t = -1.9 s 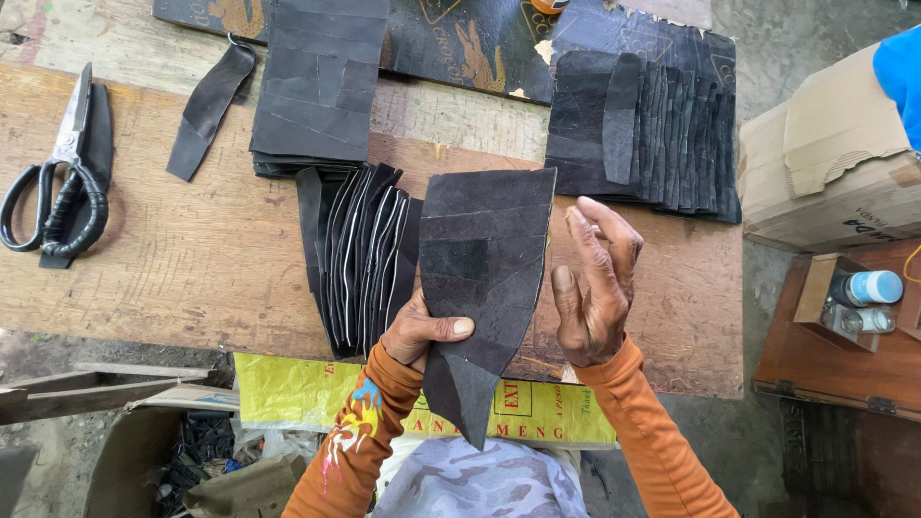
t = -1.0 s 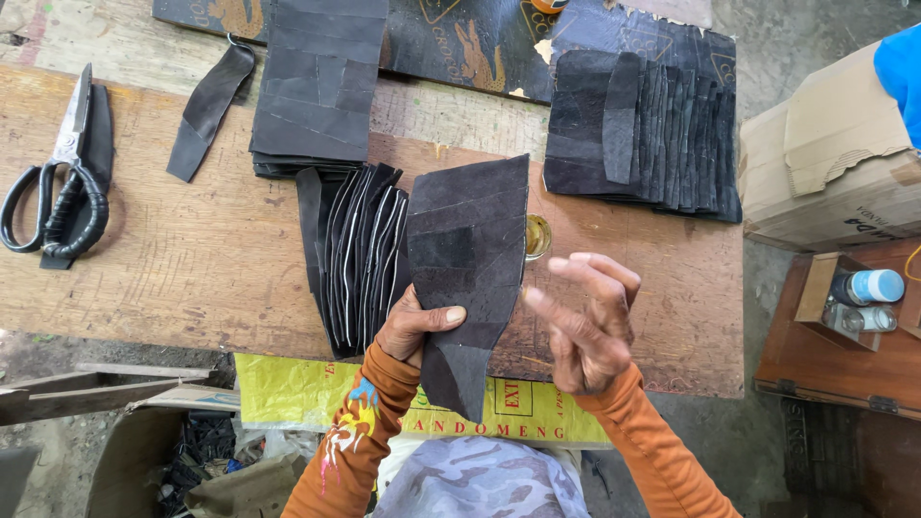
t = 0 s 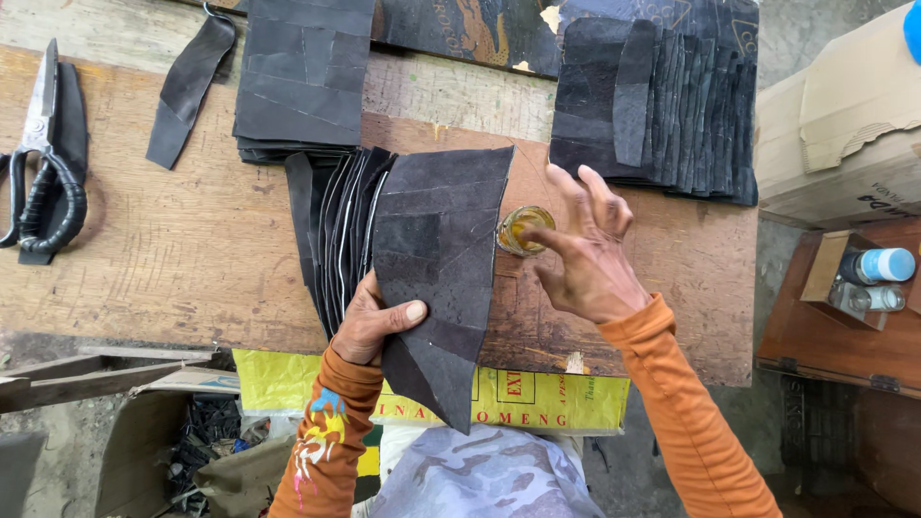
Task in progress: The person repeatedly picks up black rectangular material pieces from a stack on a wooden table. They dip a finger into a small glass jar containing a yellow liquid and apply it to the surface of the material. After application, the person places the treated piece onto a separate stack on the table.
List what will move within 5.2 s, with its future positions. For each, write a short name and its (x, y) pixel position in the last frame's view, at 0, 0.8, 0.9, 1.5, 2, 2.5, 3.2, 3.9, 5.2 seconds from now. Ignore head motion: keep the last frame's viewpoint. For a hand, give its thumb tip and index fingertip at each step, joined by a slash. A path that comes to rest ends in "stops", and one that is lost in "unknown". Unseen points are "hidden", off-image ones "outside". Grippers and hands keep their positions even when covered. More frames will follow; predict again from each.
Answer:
black patchwork leather sheet: (437, 273) (444, 259) (449, 255) (452, 235) (463, 239) (465, 237) (454, 228) (448, 220) (428, 191)
left hand: (417, 308)/(422, 263) (429, 312)/(432, 258) (434, 309)/(436, 260) (446, 294)/(448, 244) (457, 298)/(459, 245) (455, 295)/(457, 242) (450, 283)/(444, 234) (445, 283)/(439, 233) (433, 253)/(419, 204)
right hand: (533, 275)/(526, 240) (562, 260)/(543, 245) (561, 259)/(541, 245) (543, 275)/(544, 235) (552, 280)/(543, 250) (555, 283)/(545, 258) (573, 299)/(539, 277) (564, 307)/(532, 292) (545, 334)/(543, 288)

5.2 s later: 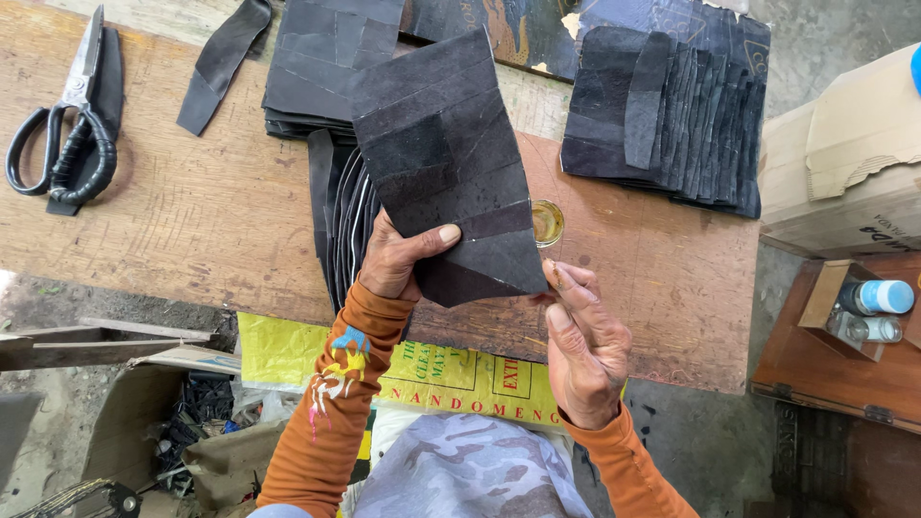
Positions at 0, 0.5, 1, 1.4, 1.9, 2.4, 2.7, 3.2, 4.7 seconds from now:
black patchwork leather sheet: (449, 173) (450, 174) (443, 174) (465, 192) (502, 254) (583, 31) (633, 62) (626, 77) (617, 76)
narrow black leather strip: hidden hidden hidden hidden (455, 228) (455, 228) (455, 228) (455, 228) (422, 222)
left hand: (449, 233)/(440, 186) (448, 234)/(435, 182) (445, 231)/(435, 181) (458, 247)/(459, 197) (469, 297)/(491, 248) (526, 83)/outside (603, 88)/(600, 29) (603, 98)/(580, 57) (413, 263)/(402, 258)
right hand: (553, 315)/(555, 270) (547, 310)/(549, 269) (561, 314)/(554, 291) (544, 282)/(539, 232) (565, 248)/(576, 206) (668, 224)/(716, 181) (645, 225)/(696, 187) (638, 223)/(681, 184) (552, 258)/(537, 232)

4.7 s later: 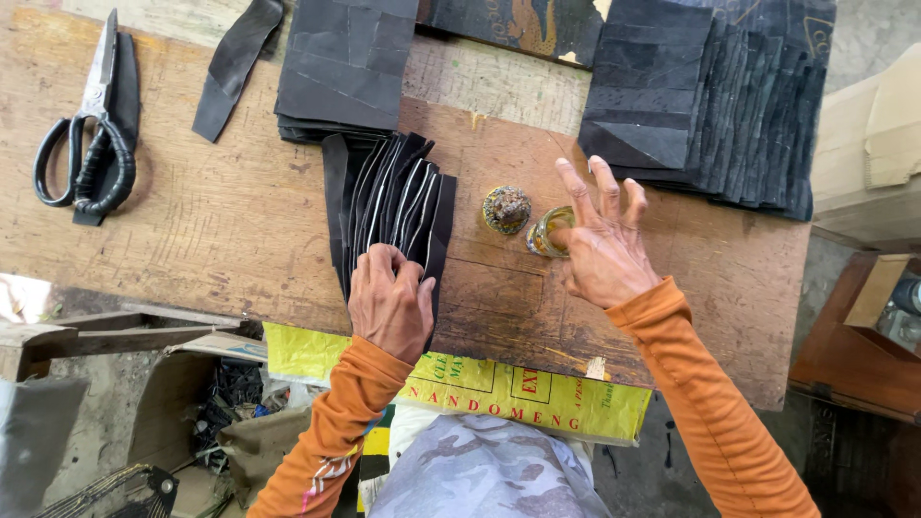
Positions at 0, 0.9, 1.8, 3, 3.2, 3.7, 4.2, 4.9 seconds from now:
narrow black leather strip: (437, 252) (495, 261) (560, 345) (563, 349) (566, 352) (552, 326) (562, 310) (551, 301)
left hand: (430, 282)/(418, 277) (453, 301)/(479, 277) (560, 338)/(568, 245) (561, 340)/(573, 245) (563, 346)/(579, 252) (555, 308)/(548, 217) (561, 304)/(545, 200) (552, 292)/(531, 190)
right hand: (575, 274)/(560, 248) (586, 273)/(571, 256) (604, 264)/(621, 211) (618, 277)/(616, 238) (626, 268)/(626, 227) (622, 321)/(602, 287) (586, 315)/(586, 254) (586, 328)/(572, 273)

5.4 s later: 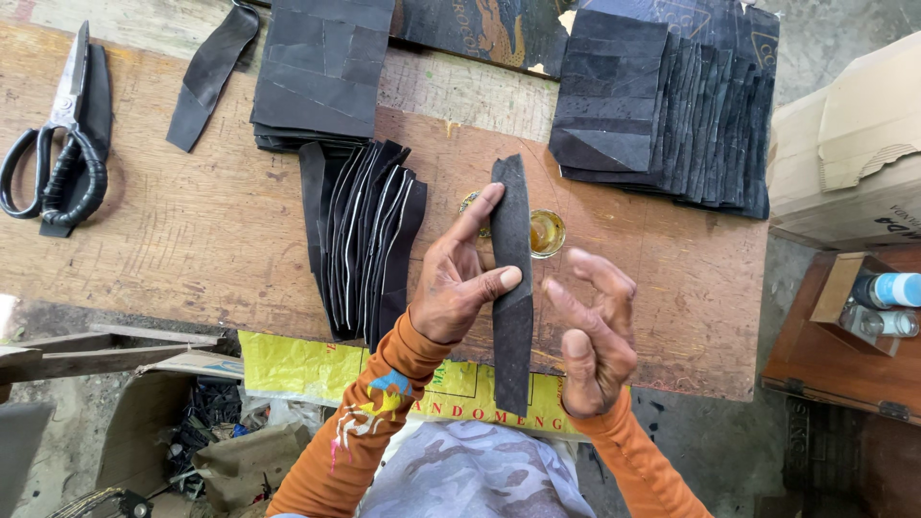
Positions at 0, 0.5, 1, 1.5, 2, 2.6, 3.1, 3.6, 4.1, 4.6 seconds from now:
narrow black leather strip: (512, 283) (524, 316) (523, 337) (483, 265) (484, 256) (493, 224) (512, 207) (503, 197) (494, 194) (489, 190)
left hand: (521, 276)/(499, 188) (526, 309)/(531, 214) (525, 337)/(545, 238) (480, 276)/(477, 226) (482, 281)/(483, 234) (497, 266)/(494, 216) (516, 281)/(509, 195) (512, 268)/(501, 181) (515, 262)/(490, 171) (510, 258)/(485, 170)
right hand: (568, 335)/(544, 288) (586, 293)/(576, 231) (599, 250)/(591, 193) (558, 269)/(537, 249) (559, 273)/(532, 242) (548, 265)/(540, 247) (538, 277)/(540, 226) (534, 298)/(530, 257) (538, 303)/(527, 277) (556, 322)/(524, 309)

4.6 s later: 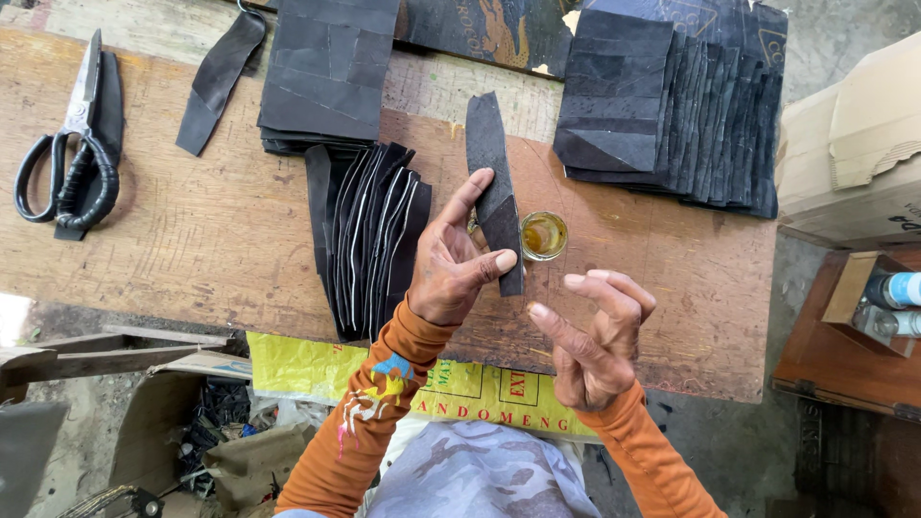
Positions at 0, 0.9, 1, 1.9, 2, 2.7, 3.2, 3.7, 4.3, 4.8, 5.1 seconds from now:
narrow black leather strip: (495, 194) (551, 263) (512, 265) (643, 93) stops
black rectangular leather sheet: (330, 56) (330, 56) (330, 56) (330, 56) (330, 56) (330, 56) (330, 56) (321, 55) (295, 23) (379, 85) (443, 209)
left hand: (515, 262)/(491, 174) (508, 356)/(544, 258) (471, 307)/(519, 240) (634, 116)/(648, 58) (635, 116)/(649, 57) (491, 95)/(496, 49) (336, 130)/(334, 105) (315, 120)/(326, 92) (257, 7)/(262, 10) (325, 27)/(319, 12) (425, 113)/(413, 99)
right hand: (563, 326)/(530, 313) (605, 227)/(605, 185) (702, 207)/(712, 154) (613, 237)/(668, 195) (613, 237)/(666, 194) (532, 274)/(602, 193) (531, 259)/(534, 209) (549, 251)/(533, 228) (555, 252)/(543, 229) (568, 252)/(549, 234) (555, 258)/(547, 239)

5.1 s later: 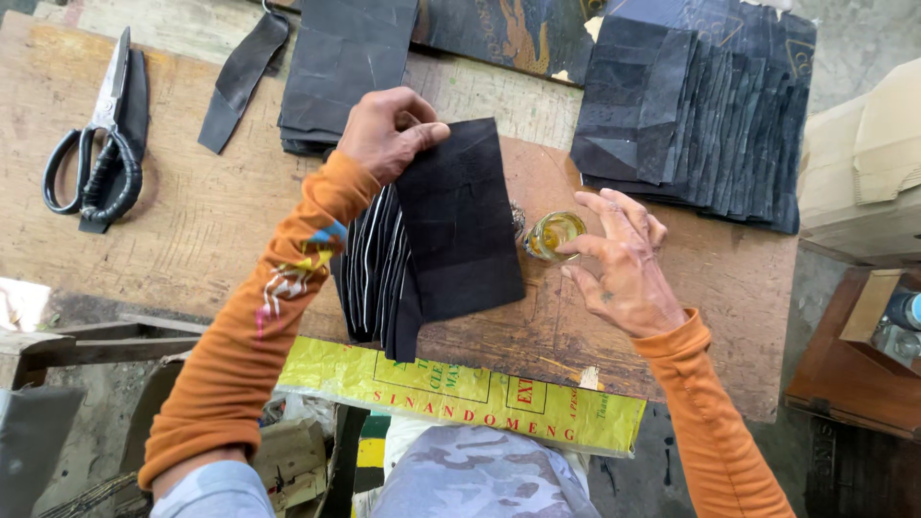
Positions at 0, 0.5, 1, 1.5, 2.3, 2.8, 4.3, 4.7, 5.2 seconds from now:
black rectangular leather sheet: (458, 220) (487, 240) (477, 279) (528, 328) (527, 326) (519, 319) (473, 278) (500, 275) (497, 269)
left hand: (445, 129)/(434, 115) (482, 266)/(470, 191) (459, 291)/(448, 222) (514, 332)/(525, 302) (510, 326)/(518, 297) (506, 319)/(514, 293) (455, 304)/(456, 263) (485, 304)/(491, 258) (483, 296)/(489, 255)
right hand: (569, 276)/(562, 258) (560, 271)/(555, 257) (577, 255)/(600, 226) (632, 264)/(644, 219) (637, 271)/(639, 219) (627, 289)/(621, 239) (553, 263)/(562, 249) (583, 277)/(582, 231) (587, 287)/(576, 246)

